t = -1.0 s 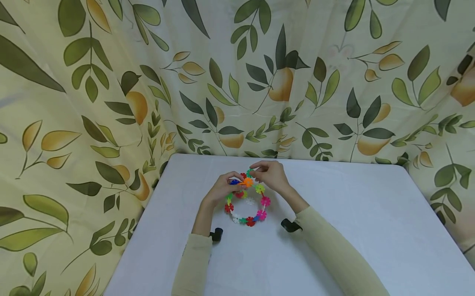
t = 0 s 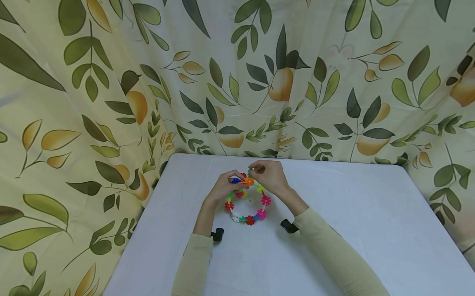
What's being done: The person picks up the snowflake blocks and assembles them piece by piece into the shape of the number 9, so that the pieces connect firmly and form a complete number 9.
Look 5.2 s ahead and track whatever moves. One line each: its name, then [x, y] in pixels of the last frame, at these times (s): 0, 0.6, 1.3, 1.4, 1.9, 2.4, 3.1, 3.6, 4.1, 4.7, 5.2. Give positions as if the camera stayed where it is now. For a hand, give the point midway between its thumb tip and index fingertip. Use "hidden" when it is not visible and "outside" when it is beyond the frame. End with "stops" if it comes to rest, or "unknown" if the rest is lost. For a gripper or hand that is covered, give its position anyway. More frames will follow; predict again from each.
multicolored snowflake block ring: [248, 202] [248, 202] [247, 202] [247, 202] [246, 203] [242, 202] [238, 206] stops
teal snowflake block: [250, 173] [248, 173] hidden hidden hidden [241, 175] hidden hidden [237, 177] [240, 177] [241, 180]
white snowflake block: hidden hidden hidden hidden hidden hidden hidden hidden [254, 182] [246, 170] [242, 172]
right hand: [258, 171] [256, 172] [257, 172] [256, 172] [255, 173] [258, 174] [259, 195] [262, 195] [262, 182] [256, 169] [252, 170]

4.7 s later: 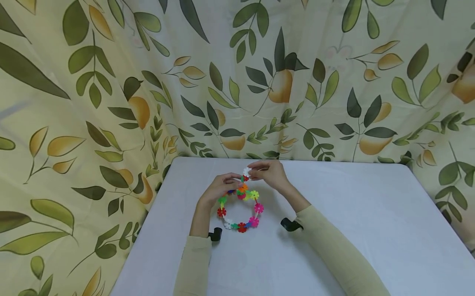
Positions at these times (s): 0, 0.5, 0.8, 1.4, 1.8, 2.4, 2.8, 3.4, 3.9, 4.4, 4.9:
white snowflake block: [247, 172] [243, 174] [244, 174] [243, 175] [241, 174] [238, 178] [236, 179] [237, 179] [238, 179] stops
right hand: [257, 170] [254, 172] [254, 172] [254, 172] [253, 172] [253, 182] [248, 190] [254, 179] [258, 172] stops

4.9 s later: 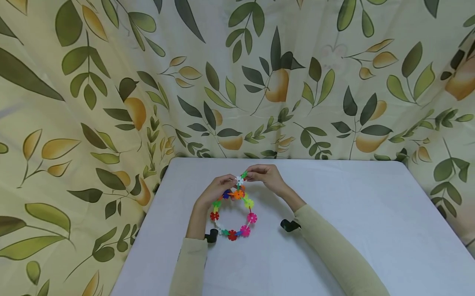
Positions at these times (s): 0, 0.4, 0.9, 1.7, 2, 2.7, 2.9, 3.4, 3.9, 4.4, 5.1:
pink snowflake block: hidden hidden hidden hidden [241, 194] [243, 175] [245, 171] [243, 171] stops
right hand: [256, 173] [255, 172] [253, 174] [250, 185] [248, 192] [254, 174] [255, 169] [254, 169] [253, 171] stops

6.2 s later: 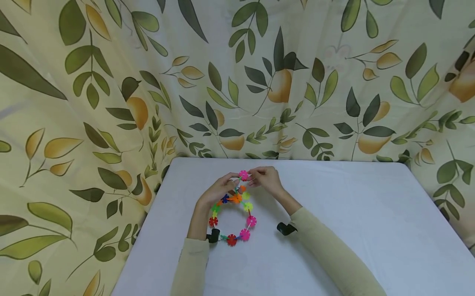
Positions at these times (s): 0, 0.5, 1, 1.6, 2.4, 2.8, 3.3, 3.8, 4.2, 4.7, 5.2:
yellow snowflake block: [246, 196] [246, 195] [247, 194] [248, 176] [249, 173] [249, 173] [250, 173] [251, 173] [251, 172] [251, 173] [246, 172]
right hand: [257, 174] [253, 195] [255, 194] [258, 178] [261, 173] [261, 172] [261, 173] [263, 172] [263, 172] [262, 173] [257, 172]

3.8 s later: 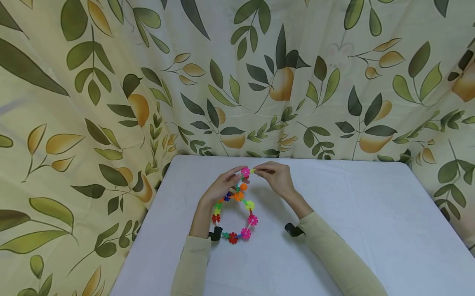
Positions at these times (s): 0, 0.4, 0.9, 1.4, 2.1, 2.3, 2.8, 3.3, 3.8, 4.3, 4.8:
orange snowflake block: [243, 187] [243, 187] [243, 187] [243, 187] [244, 187] [245, 188] [255, 169] [256, 168] [254, 170] stops
right hand: [264, 171] [264, 171] [263, 172] [257, 170] [252, 188] [255, 186] [264, 167] [266, 166] [264, 168] [264, 166] [257, 176]

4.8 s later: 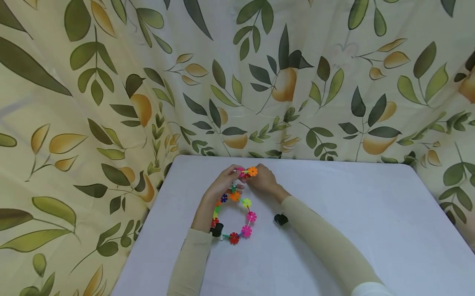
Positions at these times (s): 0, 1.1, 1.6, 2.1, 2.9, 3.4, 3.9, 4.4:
teal snowflake block: [234, 190] [235, 191] [235, 191] [237, 191] [241, 193] [240, 192] [242, 192] [245, 196]
white snowflake block: [235, 185] [236, 185] [235, 184] [237, 185] [241, 187] [239, 184] [241, 186] [244, 188]
pink snowflake block: [240, 172] [239, 172] [239, 172] [243, 174] [246, 175] [246, 175] [250, 177] [251, 178]
yellow snowflake block: [246, 172] [245, 171] [244, 169] [246, 169] [252, 173] [252, 174] [256, 176] [258, 178]
orange snowflake block: [252, 172] [251, 170] [251, 169] [252, 170] [258, 172] [259, 174] [263, 176] [265, 178]
red snowflake block: [246, 176] [258, 171] [257, 173] [258, 173] [263, 176] [264, 177] [268, 180] [269, 181]
left hand: [251, 170] [252, 168] [253, 167] [256, 168] [258, 169] [248, 175] [235, 199] [231, 218]
right hand: [259, 176] [264, 172] [267, 173] [266, 173] [271, 179] [272, 181] [276, 182] [277, 183]

